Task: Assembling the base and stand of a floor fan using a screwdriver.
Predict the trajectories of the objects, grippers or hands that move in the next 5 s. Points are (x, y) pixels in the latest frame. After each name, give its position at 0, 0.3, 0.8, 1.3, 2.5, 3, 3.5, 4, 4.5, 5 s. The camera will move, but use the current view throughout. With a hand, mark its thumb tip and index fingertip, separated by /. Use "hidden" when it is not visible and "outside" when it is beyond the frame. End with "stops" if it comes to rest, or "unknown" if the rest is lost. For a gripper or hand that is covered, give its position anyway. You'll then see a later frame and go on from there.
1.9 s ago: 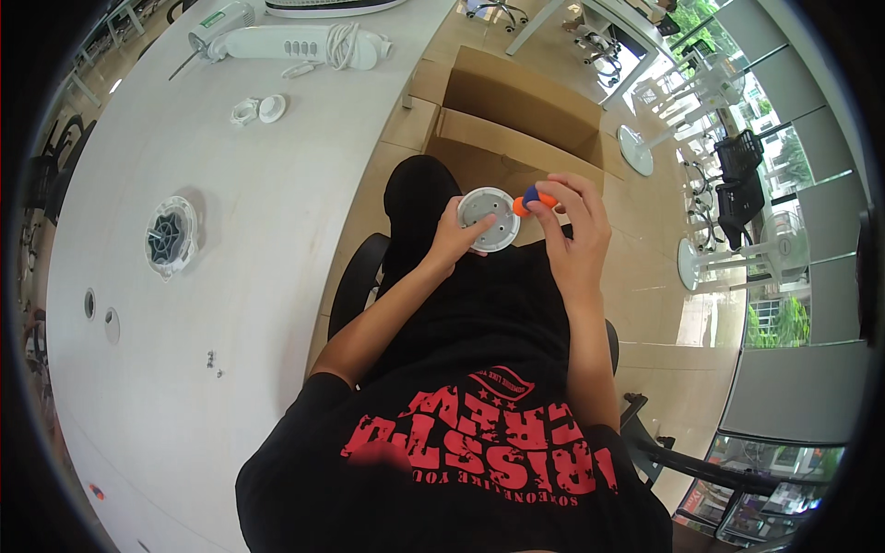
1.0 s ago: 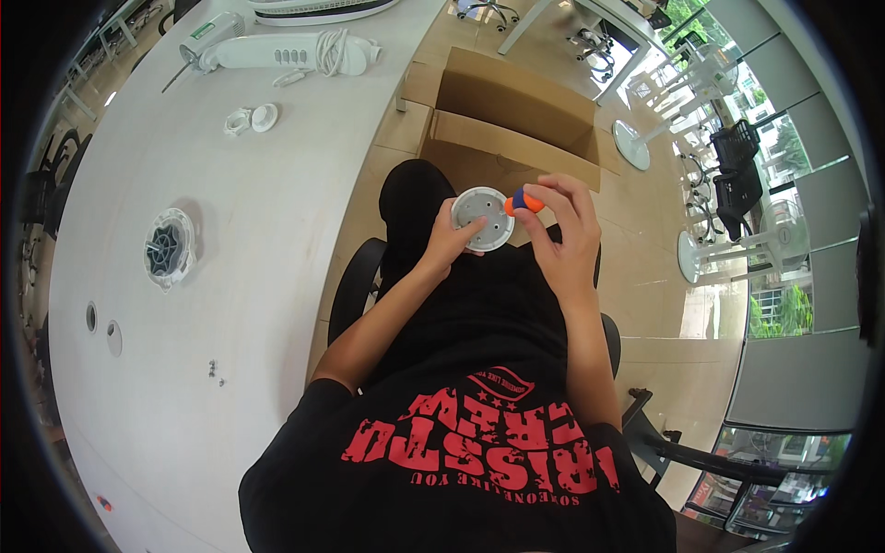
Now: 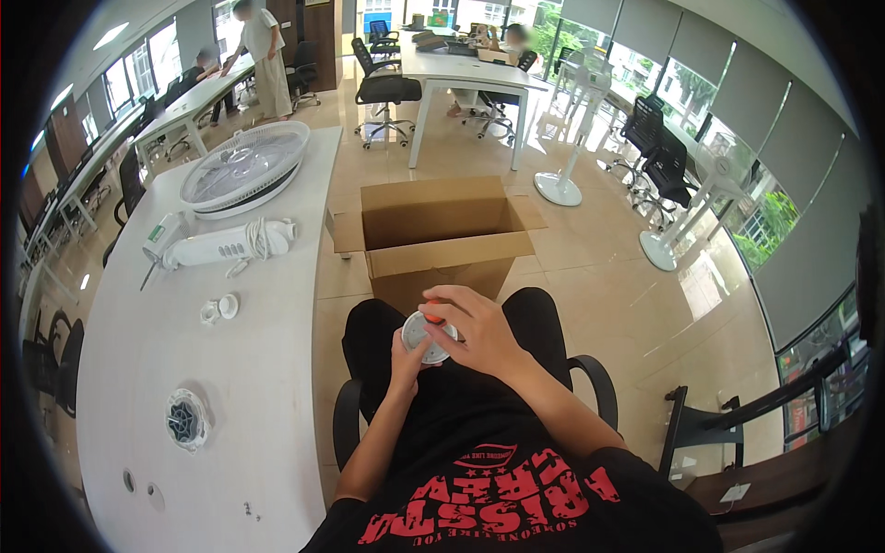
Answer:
white fan stand pole with round flange: (427, 339) (418, 341) (417, 342) (408, 345) (393, 366) (394, 358) (396, 357) (388, 364) (422, 329) (421, 281)
orange and blue screwdriver: (433, 314) (431, 311) (434, 314) (404, 318) (387, 368) (384, 365) (388, 358) (430, 300) (459, 336) (458, 300)
left hand: (430, 334)/(419, 326) (426, 334)/(416, 326) (425, 335)/(415, 325) (413, 338)/(401, 331) (392, 364)/(375, 360) (394, 357)/(376, 353) (397, 355)/(378, 350) (371, 362)/(373, 356) (446, 395)/(434, 369) (462, 405)/(451, 370)
right hand: (432, 325)/(429, 311) (429, 326)/(423, 314) (424, 332)/(423, 316) (407, 335)/(398, 322) (391, 374)/(376, 361) (389, 367)/(371, 352) (392, 357)/(377, 340) (432, 273)/(425, 241) (434, 294)/(423, 323) (422, 293)/(417, 284)

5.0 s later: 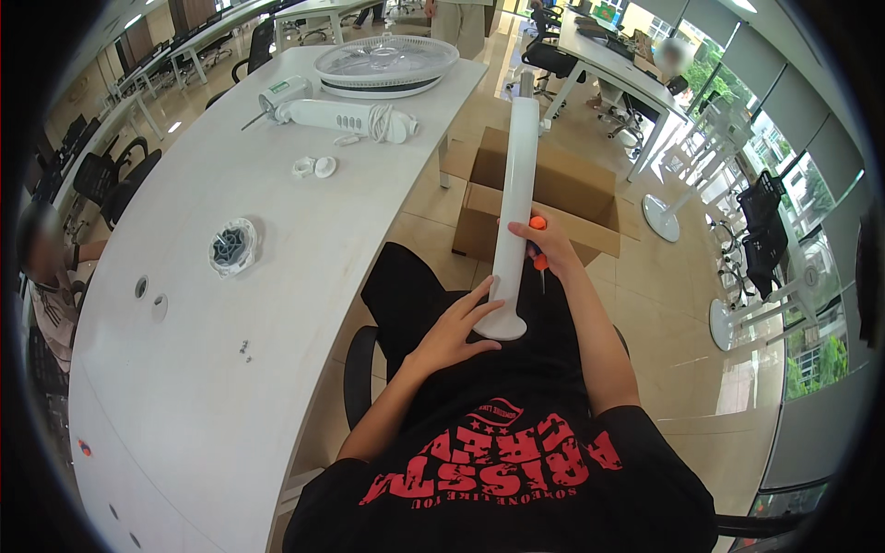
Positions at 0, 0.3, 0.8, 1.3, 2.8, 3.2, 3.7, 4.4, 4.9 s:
white fan stand pole with round flange: (514, 214) (508, 204) (446, 276) (458, 282) (456, 287) (459, 286) (463, 286) (457, 286) (455, 284)
orange and blue screwdriver: (539, 249) (521, 245) (487, 282) (770, 393) (748, 478) (743, 446) (753, 417) (745, 480) (565, 238)
left hand: (496, 345)/(504, 306) (487, 322)/(472, 270) (454, 294)/(434, 264) (464, 303)/(447, 273) stops
right hand: (511, 225)/(509, 219) (490, 252)/(502, 225) (471, 297)/(464, 263) unknown

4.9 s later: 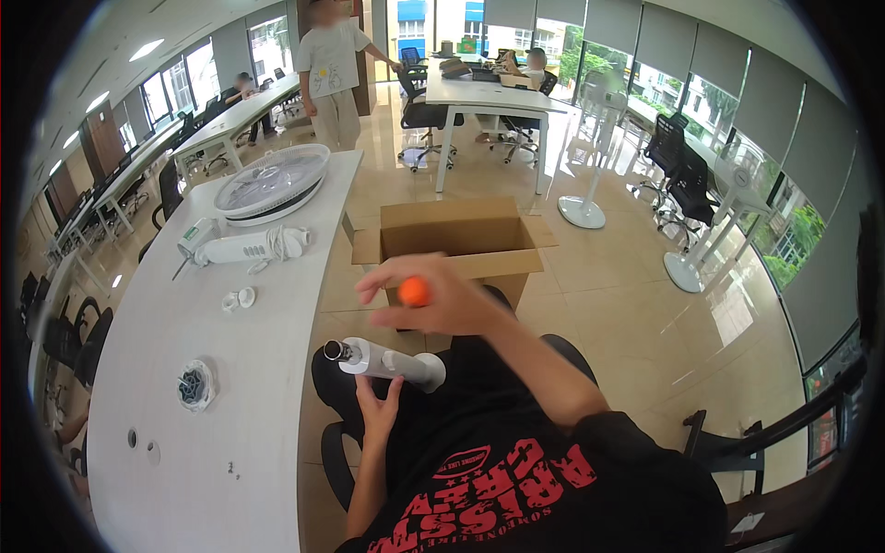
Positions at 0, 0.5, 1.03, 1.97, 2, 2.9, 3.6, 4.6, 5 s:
white fan stand pole with round flange: (386, 364) (382, 365) (370, 338) (414, 339) (415, 337) (394, 367) (395, 368) (402, 358) (402, 349)
orange and blue screwdriver: (413, 294) (385, 347) (390, 294) (449, 343) (449, 342) (433, 300) (407, 318) (409, 330) (409, 342)
left hand: (399, 380)/(372, 358) (402, 386)/(379, 364) (419, 385)/(394, 364) (393, 394)/(399, 356) (391, 397)/(401, 356) (384, 380)/(384, 358) (383, 376)/(385, 358) (399, 372)/(396, 351) (397, 364)/(397, 341)
right hand: (384, 321)/(371, 289) (368, 388)/(349, 352) (333, 334)/(338, 268) (403, 316)/(409, 319) (405, 315)/(412, 321) (422, 272)/(417, 274) (390, 308)/(397, 309) (398, 316)/(406, 316) (396, 332)/(403, 331)

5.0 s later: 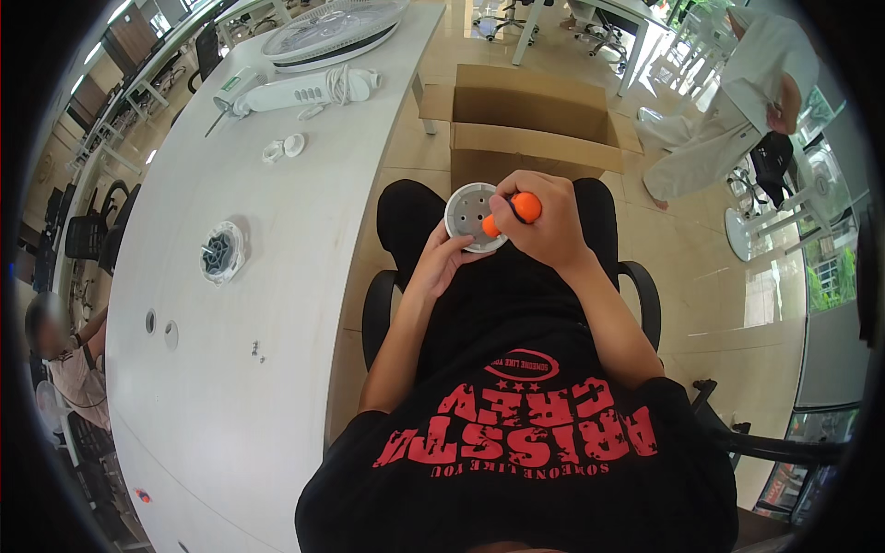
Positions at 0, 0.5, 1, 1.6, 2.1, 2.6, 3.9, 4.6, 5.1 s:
orange and blue screwdriver: (509, 216) (509, 208) (505, 212) (494, 207) (470, 215) (463, 212) (478, 188) (474, 190) (471, 189)
left hand: (468, 235)/(471, 207) (473, 230)/(475, 202) (470, 232)/(473, 206) (464, 225)/(469, 203) (458, 224)/(462, 202) (457, 227)/(460, 202) (457, 209)/(466, 202) stops
right hand: (496, 200)/(503, 200) (495, 195)/(505, 195) (482, 211)/(493, 203) (470, 217)/(481, 194) (464, 228)/(448, 203) (460, 229)/(455, 203) (484, 198)/(477, 169) (478, 197)/(474, 170) (478, 199)/(470, 170)

